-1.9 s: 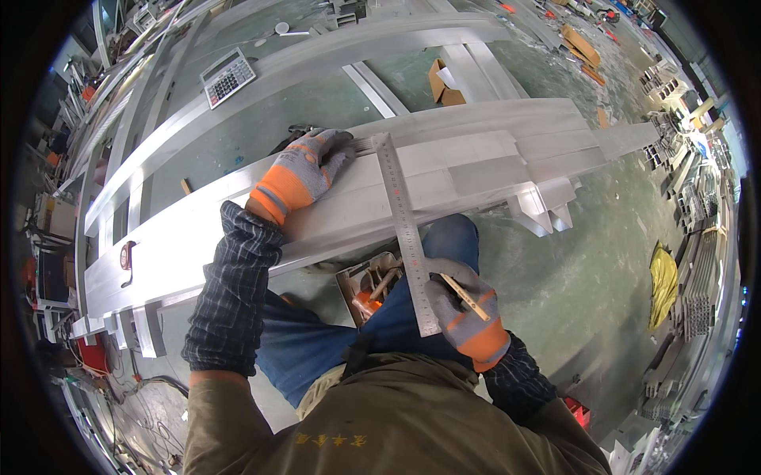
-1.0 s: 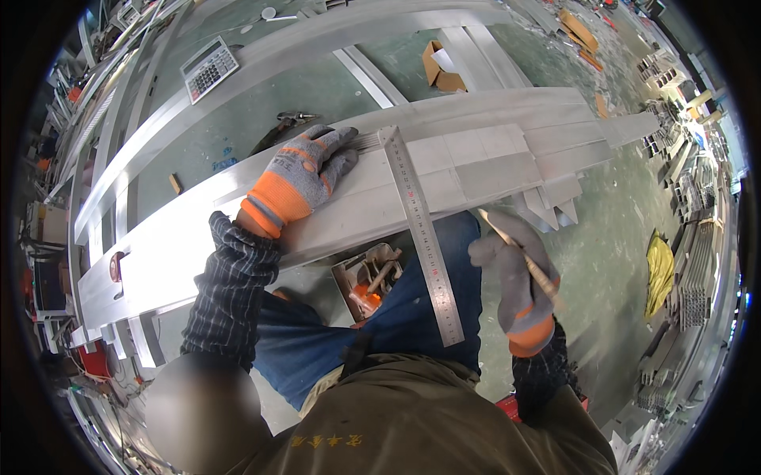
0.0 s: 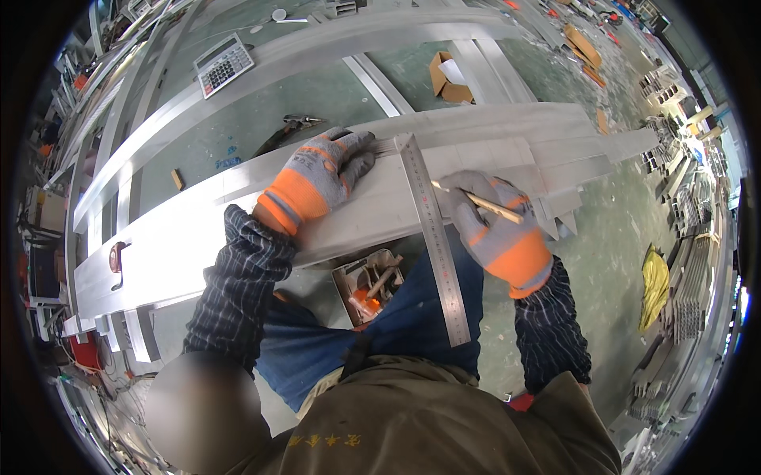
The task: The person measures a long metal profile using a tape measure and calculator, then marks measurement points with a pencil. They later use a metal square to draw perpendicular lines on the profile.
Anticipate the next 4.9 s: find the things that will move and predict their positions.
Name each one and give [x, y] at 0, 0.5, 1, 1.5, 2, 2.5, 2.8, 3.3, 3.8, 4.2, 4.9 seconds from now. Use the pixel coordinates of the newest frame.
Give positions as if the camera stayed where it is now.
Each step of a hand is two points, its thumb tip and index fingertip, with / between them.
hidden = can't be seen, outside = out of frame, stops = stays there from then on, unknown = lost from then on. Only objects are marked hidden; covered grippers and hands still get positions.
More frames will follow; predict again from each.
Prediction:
metal try square: [434, 235] [427, 237] [393, 242] [399, 242] [403, 242] [404, 241] [402, 241] [359, 252] [364, 251] [369, 249] [370, 247]
wooden pencil: [478, 202] [472, 304] [445, 309] [481, 252] [428, 183] [460, 246] [456, 308] [413, 314] [423, 231] [390, 192] [440, 282]
left hand: [362, 159]/[368, 138] [351, 154]/[358, 135] [331, 167]/[330, 145] [331, 166]/[335, 144] [332, 167]/[335, 145] [337, 165]/[335, 144] [330, 162]/[333, 144] [299, 177]/[300, 152] [298, 177]/[301, 152] [302, 175]/[305, 151] [306, 175]/[303, 154]
right hand: [464, 203]/[452, 191] [454, 299]/[446, 273] [423, 308]/[414, 286] [469, 238]/[449, 212] [415, 182]/[403, 164] [441, 247]/[428, 240] [433, 294]/[426, 267] [394, 307]/[383, 282] [408, 219]/[391, 196] [374, 192]/[364, 177] [411, 276]/[395, 256]

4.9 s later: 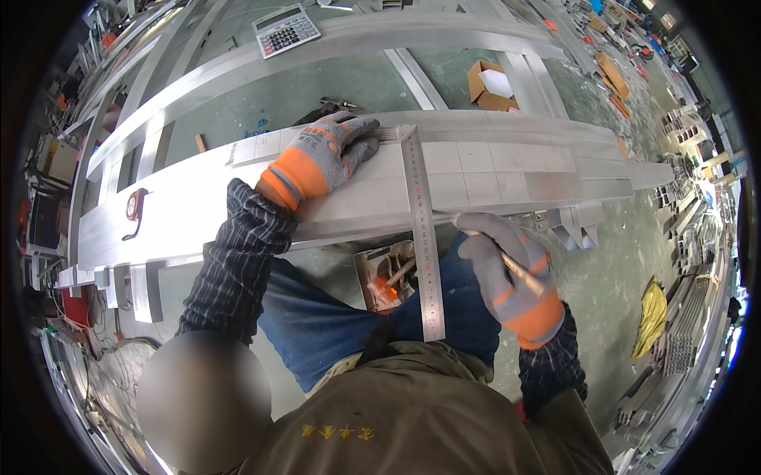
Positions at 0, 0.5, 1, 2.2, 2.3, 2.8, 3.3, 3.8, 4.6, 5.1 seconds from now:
metal try square: [423, 226] [380, 229] [390, 232] [391, 231] [391, 231] [392, 229] [383, 226] [391, 232] [352, 234] [353, 234]
wooden pencil: [504, 259] [435, 298] [478, 273] [425, 175] [426, 177] [473, 255] [438, 283] [437, 295] [389, 308] [409, 301]
left hand: [374, 145]/[369, 126] [325, 142]/[328, 121] [336, 151]/[335, 126] [340, 148]/[341, 121] [338, 149]/[340, 121] [342, 147]/[342, 124] [337, 144]/[333, 125] [336, 152]/[337, 128] [309, 152]/[305, 131] [310, 149]/[314, 128]
right hand: [477, 251]/[467, 230] [403, 288]/[391, 273] [470, 257]/[448, 246] [410, 178]/[403, 164] [410, 183]/[403, 168] [444, 253]/[438, 232] [417, 278]/[403, 277] [407, 279]/[386, 280] [360, 297]/[350, 299] [384, 292]/[378, 281]

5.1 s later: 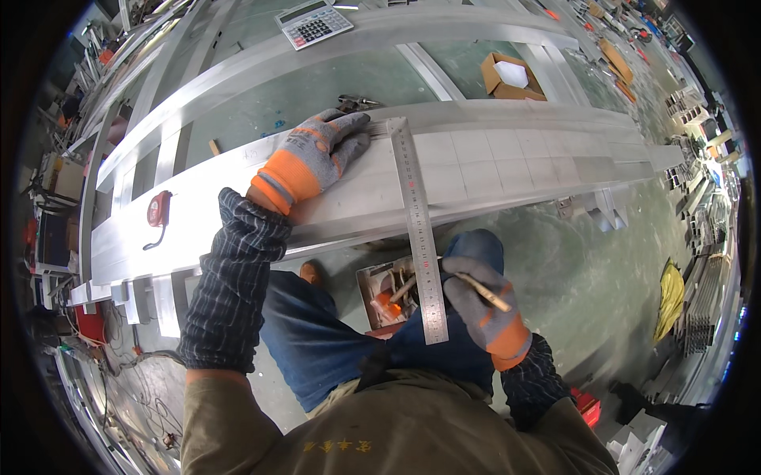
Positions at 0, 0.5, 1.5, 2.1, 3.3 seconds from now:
metal try square: [417, 224] [418, 222] [414, 222] [422, 220] [388, 227]
wooden pencil: [478, 289] [496, 190] [459, 168] [471, 283] [442, 287]
left hand: [363, 140]/[362, 118] [358, 138]/[360, 121] [358, 139]/[361, 121] [358, 133]/[360, 116] [333, 147]/[331, 122]
right hand: [453, 281]/[445, 271] [480, 173]/[467, 151] [439, 166]/[432, 155] [448, 271]/[438, 264] [418, 281]/[412, 276]

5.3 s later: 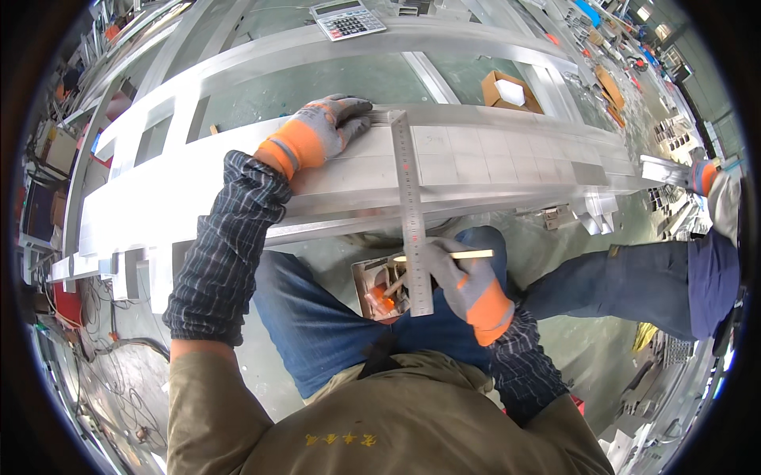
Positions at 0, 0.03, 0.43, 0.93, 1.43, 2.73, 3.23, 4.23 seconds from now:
metal try square: [410, 205] [406, 206] [371, 211] [381, 212] [384, 213] [363, 217] [373, 222] [383, 226]
wooden pencil: [449, 255] [444, 255] [413, 260] [452, 249] [434, 150] [465, 214] [532, 253] [604, 259]
left hand: [363, 123]/[364, 108] [360, 122]/[361, 107] [331, 130]/[327, 113] [336, 130]/[337, 111] [336, 130]/[339, 111] [323, 134]/[333, 117] [323, 135]/[330, 116] [315, 134]/[323, 114]
right hand: [431, 249]/[422, 249] [424, 253]/[414, 251] [389, 268]/[383, 260] [436, 246]/[421, 237] [413, 150]/[409, 137] [452, 217]/[444, 186] [510, 233]/[494, 217] [605, 253]/[598, 213]

